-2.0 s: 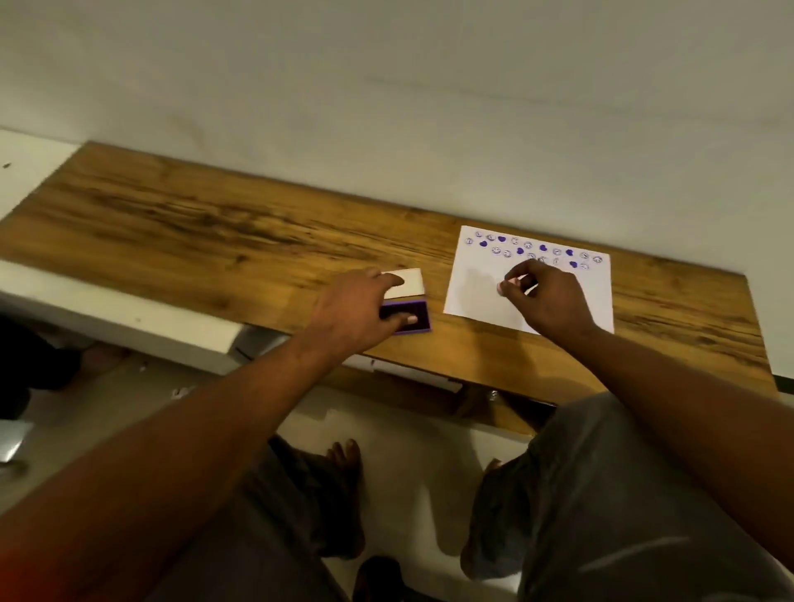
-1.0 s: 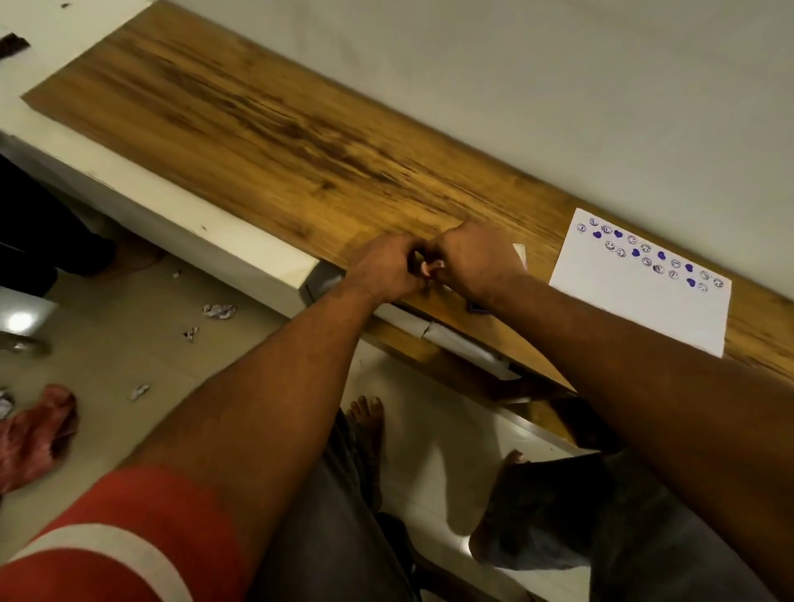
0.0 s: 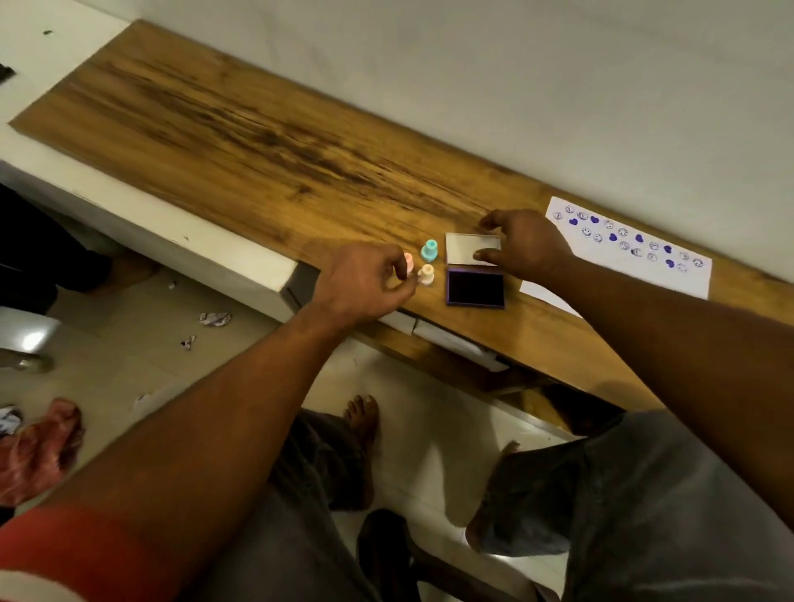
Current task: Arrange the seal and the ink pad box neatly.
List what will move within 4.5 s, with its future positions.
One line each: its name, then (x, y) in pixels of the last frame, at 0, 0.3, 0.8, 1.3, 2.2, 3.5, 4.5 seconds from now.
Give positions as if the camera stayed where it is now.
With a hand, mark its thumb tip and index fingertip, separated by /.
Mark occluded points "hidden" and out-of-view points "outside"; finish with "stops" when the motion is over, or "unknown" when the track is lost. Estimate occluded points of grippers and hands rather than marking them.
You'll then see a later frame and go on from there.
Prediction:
white ink pad lid: (473, 248) (472, 248) (477, 244) (475, 283) (478, 285) (478, 285) (471, 273)
left hand: (419, 277)/(401, 271) (461, 313)/(440, 297) (469, 302)/(443, 276) (467, 297)/(442, 269) (472, 299)/(440, 268) (471, 299)/(441, 266) (452, 269)/(442, 254)
right hand: (474, 258)/(481, 226) (469, 262)/(470, 224) (486, 251)/(480, 235) (473, 304)/(474, 277) (487, 310)/(495, 267) (488, 310)/(493, 269) (456, 281)/(492, 273)

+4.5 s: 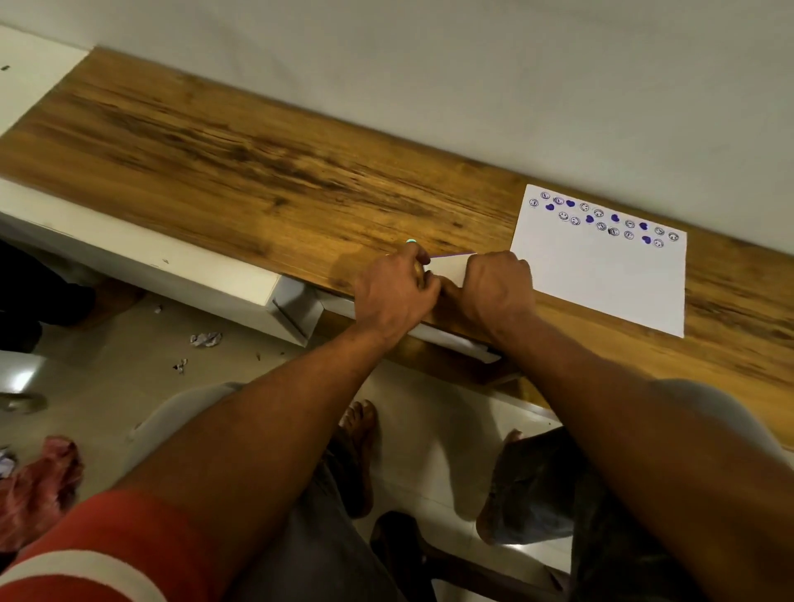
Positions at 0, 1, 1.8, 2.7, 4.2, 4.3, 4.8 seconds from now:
pink stamp: (387, 265) (387, 265) (387, 265) (387, 265) (409, 244) (410, 240) (413, 223)
teal stamp: (411, 242) hidden hidden (408, 247) (467, 162) stops
purple ink pad box: (453, 273) (483, 194) stops
white ink pad lid: (453, 268) (486, 191) stops
left hand: (434, 266)/(422, 252) (430, 190)/(414, 179) (424, 193)/(410, 181) (384, 286)/(380, 252) (414, 250)/(406, 233) (414, 247)/(405, 229) (411, 244)/(392, 222)
right hand: (439, 277)/(475, 266) (474, 218)/(492, 173) (481, 221)/(494, 168) (409, 250)/(398, 230) (435, 201)/(438, 183) (426, 231)/(425, 214) (408, 222)/(412, 211)

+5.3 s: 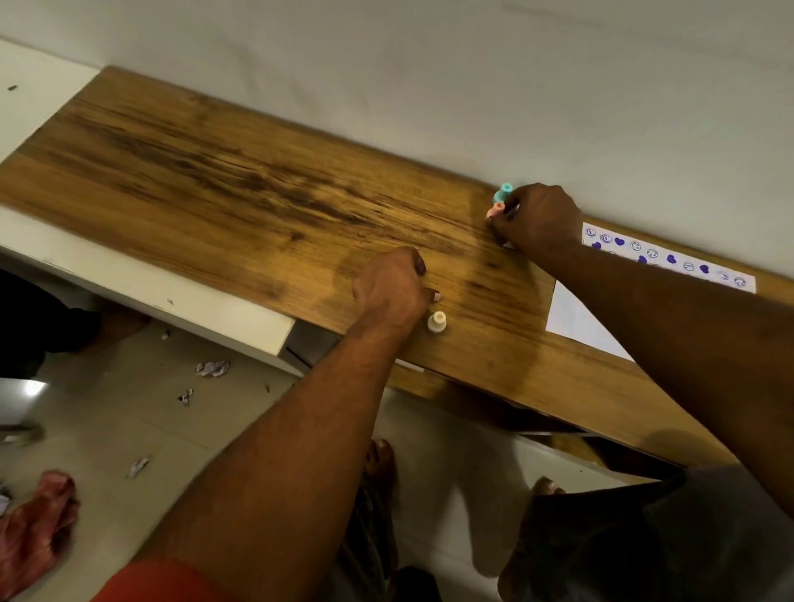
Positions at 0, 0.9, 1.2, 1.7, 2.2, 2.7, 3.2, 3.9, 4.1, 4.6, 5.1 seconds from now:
pale yellow stamp: (437, 321) (437, 321) (436, 322) (481, 233) (486, 225) stops
left hand: (444, 290)/(420, 266) (441, 290)/(419, 267) (435, 287)/(417, 266) (435, 285)/(413, 262) (434, 285)/(412, 262) (485, 308)/(465, 281) (519, 269)/(483, 228) (531, 257)/(484, 204) (536, 245)/(510, 204) (533, 252)/(502, 220) (540, 261)/(511, 223)
right hand: (493, 214)/(510, 210) (494, 202)/(513, 197) (437, 334)/(439, 308) (479, 232)/(493, 226) (486, 226)/(502, 225) (666, 280)/(678, 276) (785, 336)/outside (775, 335)/outside (775, 333)/outside (776, 333)/outside (770, 334)/outside

